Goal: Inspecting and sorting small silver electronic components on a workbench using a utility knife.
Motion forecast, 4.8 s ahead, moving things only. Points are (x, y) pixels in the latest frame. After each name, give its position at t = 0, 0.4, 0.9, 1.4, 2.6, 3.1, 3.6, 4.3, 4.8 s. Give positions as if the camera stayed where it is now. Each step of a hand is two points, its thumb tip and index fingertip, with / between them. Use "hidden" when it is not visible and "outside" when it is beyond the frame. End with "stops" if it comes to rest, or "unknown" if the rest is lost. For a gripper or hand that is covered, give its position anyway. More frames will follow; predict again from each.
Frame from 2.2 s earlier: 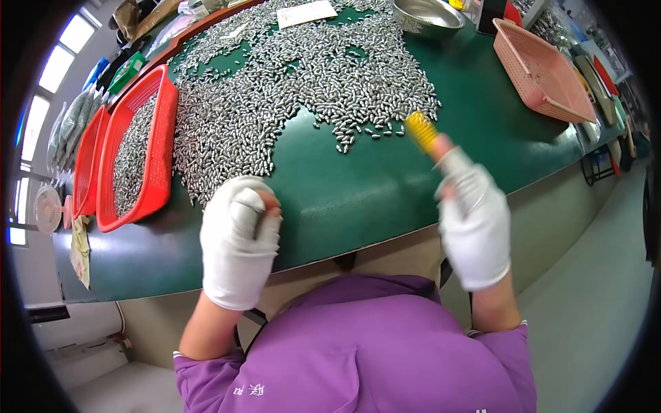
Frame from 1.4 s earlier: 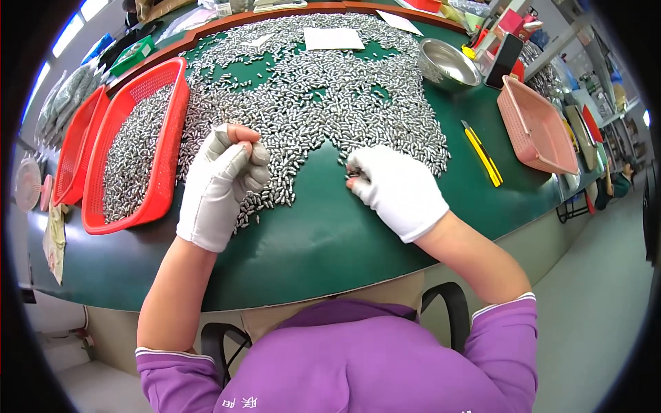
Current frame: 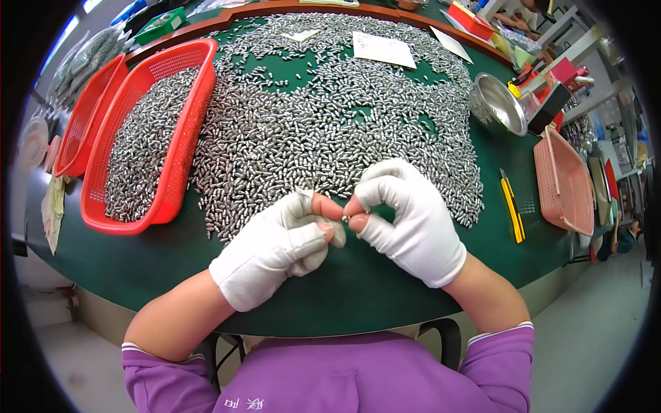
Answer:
yellow utility knife: (512, 208) (512, 208) (512, 208) (512, 208) (512, 208) (512, 208) (518, 201) (363, 315) (359, 317)
small silver component: (345, 218) (339, 230) (340, 233) (340, 234) (338, 234) (310, 213) (321, 254) (334, 298) (333, 296)
left hand: (335, 224)/(336, 216) (335, 225)/(333, 228) (336, 236)/(328, 235) (337, 239)/(330, 234) (334, 236)/(329, 235) (305, 214)/(302, 207) (349, 293)/(341, 298) (324, 301)/(325, 300) (323, 301)/(322, 299)
right hand: (351, 223)/(356, 212) (347, 228)/(348, 213) (348, 234)/(361, 228) (351, 232)/(361, 225) (355, 235)/(358, 228) (403, 151)/(395, 145) (521, 213)/(528, 208) (392, 345)/(379, 319) (380, 348)/(373, 318)

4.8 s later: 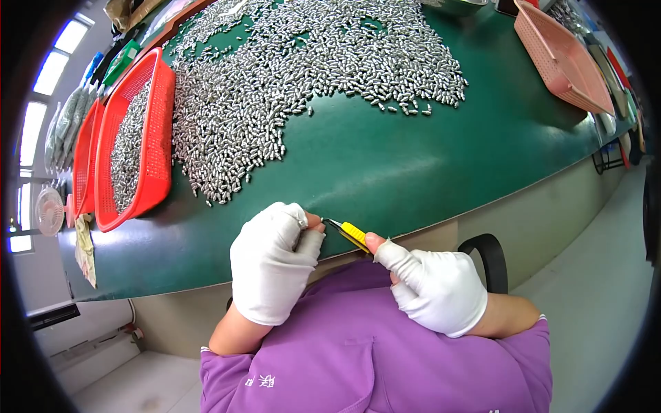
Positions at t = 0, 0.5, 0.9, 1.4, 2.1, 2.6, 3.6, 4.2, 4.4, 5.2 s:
yellow utility knife: (356, 236) (356, 235) (358, 236) (353, 230) (337, 118) (538, 79) (482, 48) stops
left hand: (315, 228)/(311, 225) (317, 230)/(313, 228) (319, 232)/(310, 232) (315, 228)/(310, 227) (176, 231)/(182, 224) (215, 120)/(219, 126) (263, 131)/(276, 116) (291, 135)/(304, 138) stops
right hand: (397, 274)/(371, 235) (408, 269)/(376, 235) (412, 269)/(376, 236) (411, 268)/(370, 224) (333, 157)/(327, 139) (541, 109)/(540, 88) (324, 115)/(321, 106) (309, 144)/(306, 130) (310, 142)/(304, 128) (310, 122)/(312, 107)

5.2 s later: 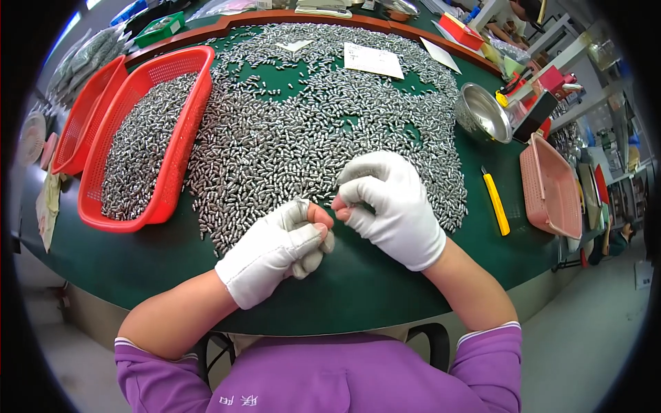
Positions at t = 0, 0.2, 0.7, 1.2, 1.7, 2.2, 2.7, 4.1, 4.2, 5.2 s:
left hand: (326, 225)/(328, 226) (330, 228)/(332, 229) (314, 221)/(324, 222) (317, 226)/(324, 215) (320, 219)/(323, 221) (308, 221)/(321, 214) (314, 220)/(319, 215) (317, 216)/(321, 212) (320, 217)/(322, 213) (309, 210)/(322, 213)
right hand: (340, 214)/(348, 205) (332, 237)/(337, 221) (351, 200)/(350, 189) (348, 201)/(350, 192) (342, 210)/(347, 199) (345, 200)/(348, 190) (343, 199)/(348, 190) (336, 209)/(340, 200) (334, 213)/(339, 204) (360, 192)/(363, 186)

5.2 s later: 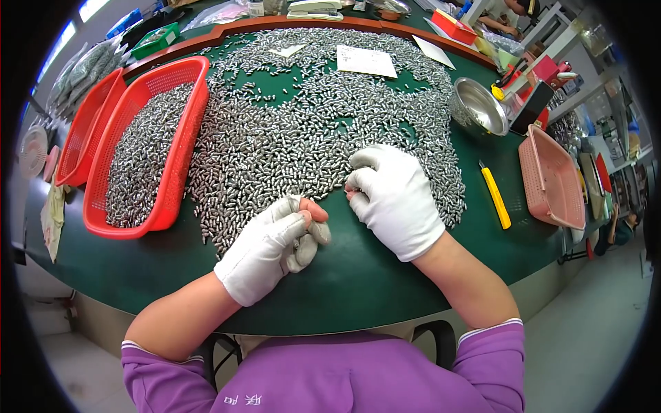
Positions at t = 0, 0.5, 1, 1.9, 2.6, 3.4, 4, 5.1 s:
left hand: (306, 212)/(319, 214) (318, 219)/(321, 217) (315, 212)/(323, 216) (311, 212)/(318, 217) (316, 214)/(320, 216) (305, 207)/(318, 210) (313, 212)/(320, 218) (322, 220)/(326, 212)
right hand: (357, 193)/(359, 186) (329, 223)/(335, 212) (354, 187)/(352, 178) (348, 190)/(347, 179) (330, 217)/(339, 203) (335, 205)/(338, 194) (339, 199)/(348, 184) (338, 213)/(342, 204)

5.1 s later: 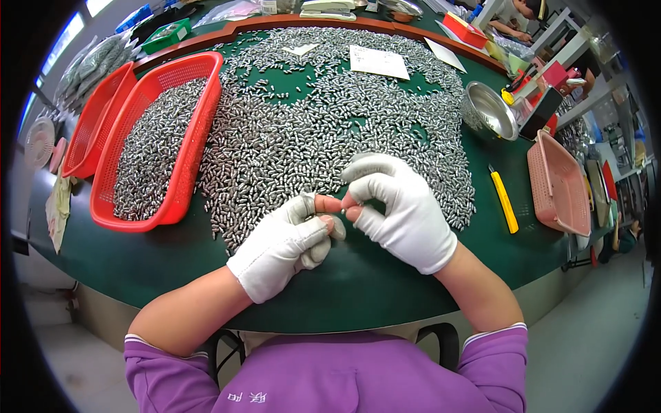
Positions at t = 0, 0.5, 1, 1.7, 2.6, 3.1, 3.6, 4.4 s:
left hand: (334, 219)/(338, 210) (330, 212)/(332, 217) (324, 211)/(335, 210) (329, 219)/(334, 214) (330, 215)/(336, 222) (322, 201)/(324, 205) (319, 206)/(320, 207) (323, 203)/(324, 211)
right hand: (351, 211)/(355, 203) (374, 179)/(377, 172) (377, 192)/(382, 187) (379, 196)/(382, 186) (346, 225)/(350, 208) (373, 177)/(377, 169) (346, 225)/(357, 227) (351, 221)/(355, 219)

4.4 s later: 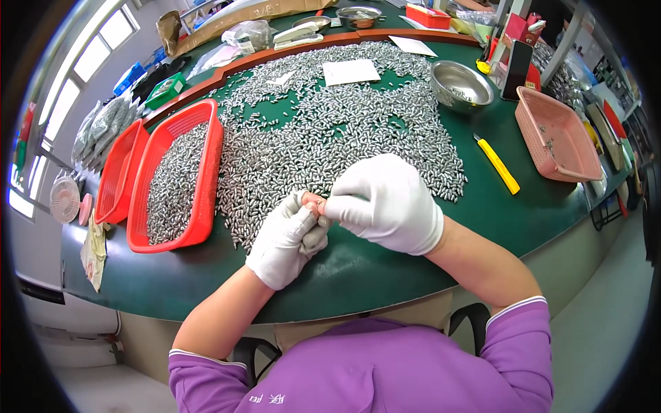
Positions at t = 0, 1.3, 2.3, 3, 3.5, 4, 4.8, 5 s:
yellow utility knife: (498, 165) (498, 165) (501, 153) (371, 281) (363, 279) (370, 274) (499, 172) (500, 172)
small silver component: (317, 208) (320, 208) hidden (340, 263) (340, 266) (340, 265) hidden hidden
left hand: (312, 200)/(316, 207) (314, 206)/(318, 212) (333, 240)/(328, 239) (333, 267)/(330, 263) (332, 268)/(329, 266) (329, 266)/(327, 264) (179, 182)/(170, 164) (284, 228)/(270, 187)
right hand: (336, 209)/(337, 206) (336, 212)/(338, 208) (502, 170)/(507, 167) (394, 312)/(380, 274) (391, 310)/(373, 275) (403, 298)/(385, 262) (505, 187)/(509, 167) (505, 188)/(511, 169)

